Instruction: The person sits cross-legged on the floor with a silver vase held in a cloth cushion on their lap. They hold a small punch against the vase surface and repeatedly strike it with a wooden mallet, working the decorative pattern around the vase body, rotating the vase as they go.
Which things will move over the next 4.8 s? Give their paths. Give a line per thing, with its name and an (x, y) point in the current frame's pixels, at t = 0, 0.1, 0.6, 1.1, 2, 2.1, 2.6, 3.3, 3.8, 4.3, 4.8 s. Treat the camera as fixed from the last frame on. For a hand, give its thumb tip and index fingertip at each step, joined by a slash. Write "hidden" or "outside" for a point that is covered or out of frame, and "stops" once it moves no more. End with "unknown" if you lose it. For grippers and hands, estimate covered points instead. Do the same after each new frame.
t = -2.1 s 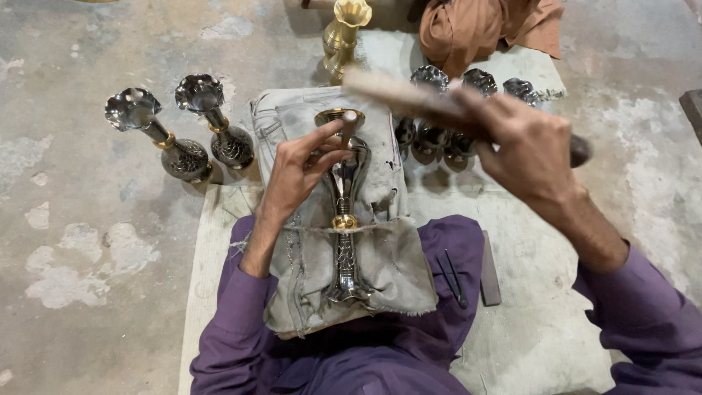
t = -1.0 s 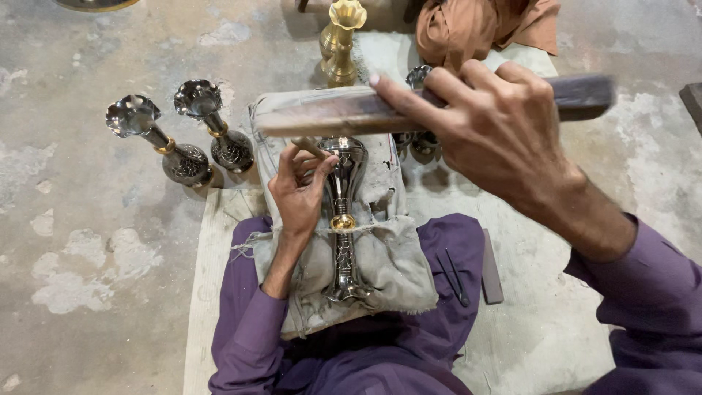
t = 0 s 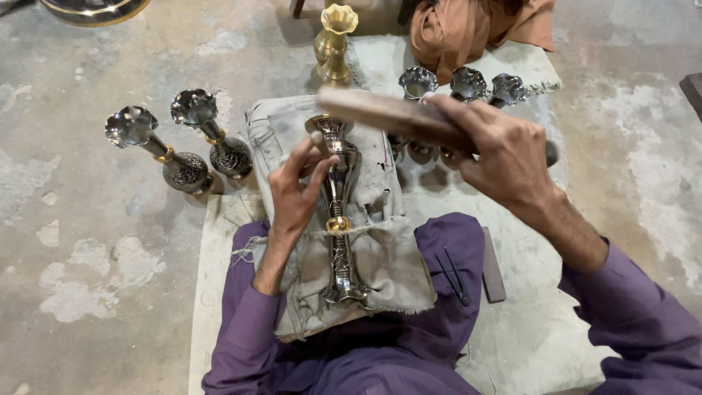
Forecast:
wooden mallet stick: (437, 126) (429, 120) (448, 128) (439, 141) (440, 144) (452, 121) (376, 252) (330, 299) (445, 236) (450, 156) (447, 140)
small metal punch: (322, 148) (328, 141) (335, 140) (351, 146) (348, 150) (348, 147) (295, 204) (297, 217) (296, 121) (366, 125) (371, 130)
left hand: (332, 151)/(321, 125) (336, 157)/(325, 127) (334, 159)/(329, 128) (343, 163)/(349, 133) (338, 166)/(343, 136) (338, 164)/(342, 136) (314, 215)/(290, 198) (318, 223)/(297, 209) (314, 138)/(294, 106) (357, 147)/(374, 109) (355, 152)/(374, 121)
right hand: (443, 147)/(438, 98) (445, 152)/(437, 100) (449, 145)/(446, 97) (444, 159)/(444, 116) (449, 158)/(442, 122) (450, 160)/(451, 120) (401, 275)/(383, 247) (357, 293)/(340, 279) (390, 252)/(403, 242) (418, 217)/(440, 186) (421, 204)/(437, 185)

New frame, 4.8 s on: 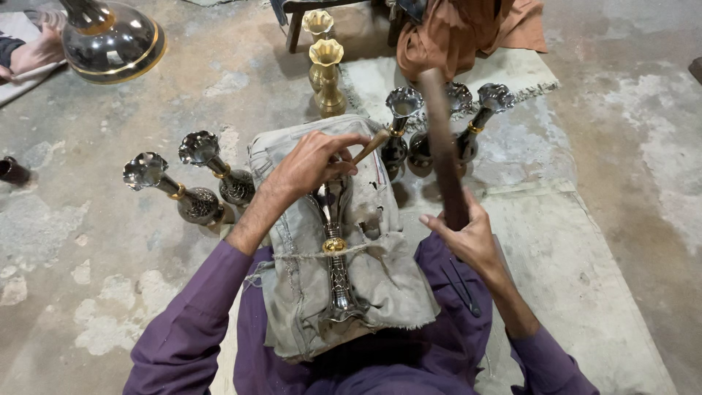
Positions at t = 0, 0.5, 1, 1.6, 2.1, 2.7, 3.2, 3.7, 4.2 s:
wooden mallet stick: (444, 151) (448, 153) (448, 157) (437, 168) (456, 174) (443, 189) (469, 196) (474, 197) (444, 198)
small metal punch: (369, 149) (370, 154) (373, 156) (371, 159) (371, 161) (374, 164) (378, 170) (374, 174) (372, 175)
left hand: (355, 172)/(370, 140) (357, 175)/(371, 143) (359, 175)/(373, 145) (357, 177)/(373, 148) (359, 180)/(375, 150) (360, 182)/(377, 152) (365, 184)/(380, 160) (360, 184)/(375, 161) (357, 189)/(373, 168)
right hand: (425, 216)/(440, 196) (434, 215)/(449, 192) (432, 219)/(447, 199) (432, 228)/(447, 208) (435, 234)/(451, 216) (444, 243)/(460, 223) (449, 247)/(469, 227) (461, 244)/(479, 222) (470, 238)/(487, 215)

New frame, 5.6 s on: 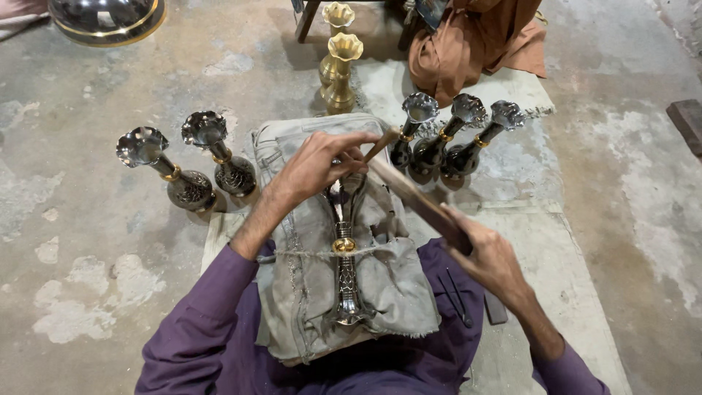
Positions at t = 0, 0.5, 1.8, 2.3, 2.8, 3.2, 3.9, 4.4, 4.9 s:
wooden mallet stick: (423, 206) (461, 139) (396, 121) (367, 102) (398, 110) (434, 121) (428, 155) (420, 128) (395, 110)
small metal punch: (376, 148) (375, 150) (330, 150) (321, 148) (335, 138) (373, 153) (376, 161) (354, 137) (336, 143)
left hand: (365, 169)/(380, 136) (364, 170)/(377, 139) (343, 161)/(324, 138) (339, 161)/(316, 139) (350, 152)/(339, 126) (361, 171)/(378, 144) (362, 177)/(379, 148) (351, 162)/(350, 129) (346, 162)/(329, 135)
right hand: (446, 249)/(449, 204) (477, 204)/(483, 153) (433, 126)/(398, 95) (413, 104)/(374, 73) (449, 123)/(418, 88) (466, 173)/(468, 127) (459, 198)/(461, 160) (476, 156)/(458, 117) (448, 112)/(409, 75)

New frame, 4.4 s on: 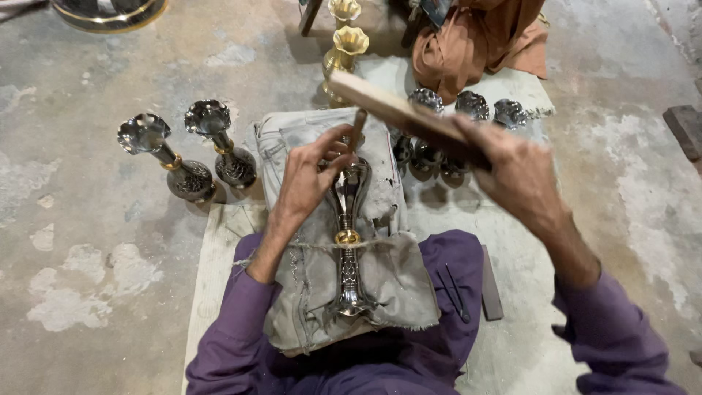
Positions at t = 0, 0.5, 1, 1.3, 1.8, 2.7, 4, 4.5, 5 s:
wooden mallet stick: (422, 124) (398, 105) (385, 105) (378, 105) (362, 98) (382, 57) (467, 85) (445, 101) (402, 66)
small metal punch: (356, 132) (338, 137) (328, 141) (323, 145) (318, 143) (346, 129) (361, 138) (359, 142) (341, 135)
left hand: (353, 156)/(353, 123) (348, 156)/(332, 129) (346, 157)/(324, 133) (344, 155)/(321, 134) (338, 153)/(312, 131) (352, 150)/(352, 117) (354, 163)/(361, 129) (352, 163)/(358, 131) (350, 151)/(343, 123)
right hand: (478, 154)/(460, 115) (451, 108)/(414, 71) (428, 91)/(385, 79) (432, 95)/(385, 73) (405, 85)/(357, 65) (440, 107)/(428, 58) (459, 152)/(471, 114) (475, 139)/(467, 98) (455, 105)/(424, 60)

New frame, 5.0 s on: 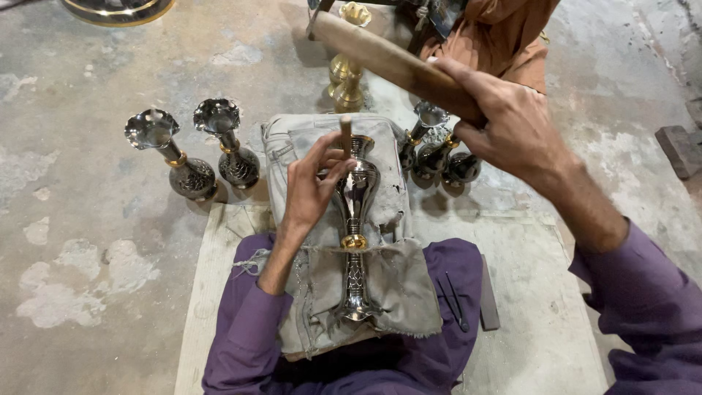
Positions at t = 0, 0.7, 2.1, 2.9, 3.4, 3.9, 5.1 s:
wooden mallet stick: (411, 75) (392, 83) (455, 110) (458, 159) (462, 122) (413, 91) (411, 91)
small metal punch: (347, 139) (323, 150) (342, 138) (370, 162) (341, 143) (317, 149) (311, 150)
left hand: (354, 156)/(349, 128) (343, 164)/(324, 142) (353, 153)/(348, 121) (358, 177)/(376, 153) (347, 156)/(343, 126) (333, 159)/(317, 132) (329, 156)/(308, 133)
right hand: (461, 115)/(433, 70) (413, 85)/(376, 55) (466, 120)/(437, 84) (464, 163)/(464, 130) (474, 132)/(441, 95) (426, 110)/(399, 62) (403, 85)/(363, 71)

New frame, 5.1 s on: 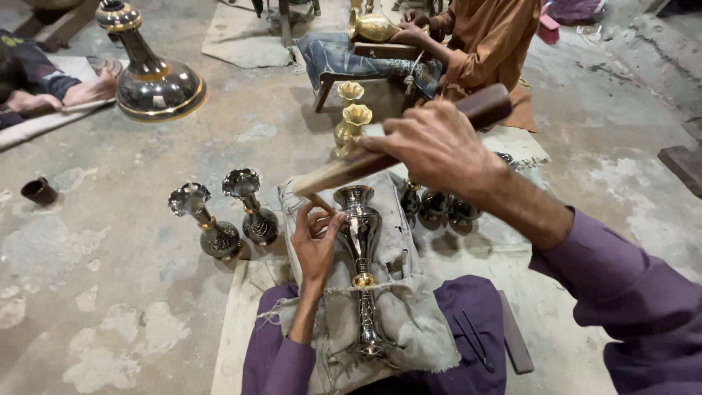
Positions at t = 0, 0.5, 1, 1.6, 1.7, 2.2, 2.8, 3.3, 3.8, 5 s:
wooden mallet stick: (404, 145) (400, 273) (369, 339) (360, 326) (377, 308) (445, 252) (439, 231) (433, 201) (415, 183) (429, 245)
small metal punch: (322, 204) (254, 292) (263, 262) (326, 195) (341, 197) (373, 212) (375, 215) (366, 202) (338, 201) (383, 225)
left hand: (339, 208)/(319, 190) (271, 292)/(247, 280) (279, 271)/(259, 249) (332, 215)/(324, 177) (339, 215)/(342, 182) (359, 227)/(376, 204) (363, 229)/(378, 204) (357, 220)/(363, 195) (346, 220)/(336, 195) (365, 232)/(386, 214)
right hand: (396, 141)/(360, 133) (398, 323)/(394, 280) (392, 356)/(381, 321) (375, 353)/(378, 328) (383, 346)/(383, 320) (405, 295)/(414, 283) (444, 269)/(455, 231) (441, 242)/(449, 190) (450, 209)/(432, 166) (442, 270)/(452, 245)

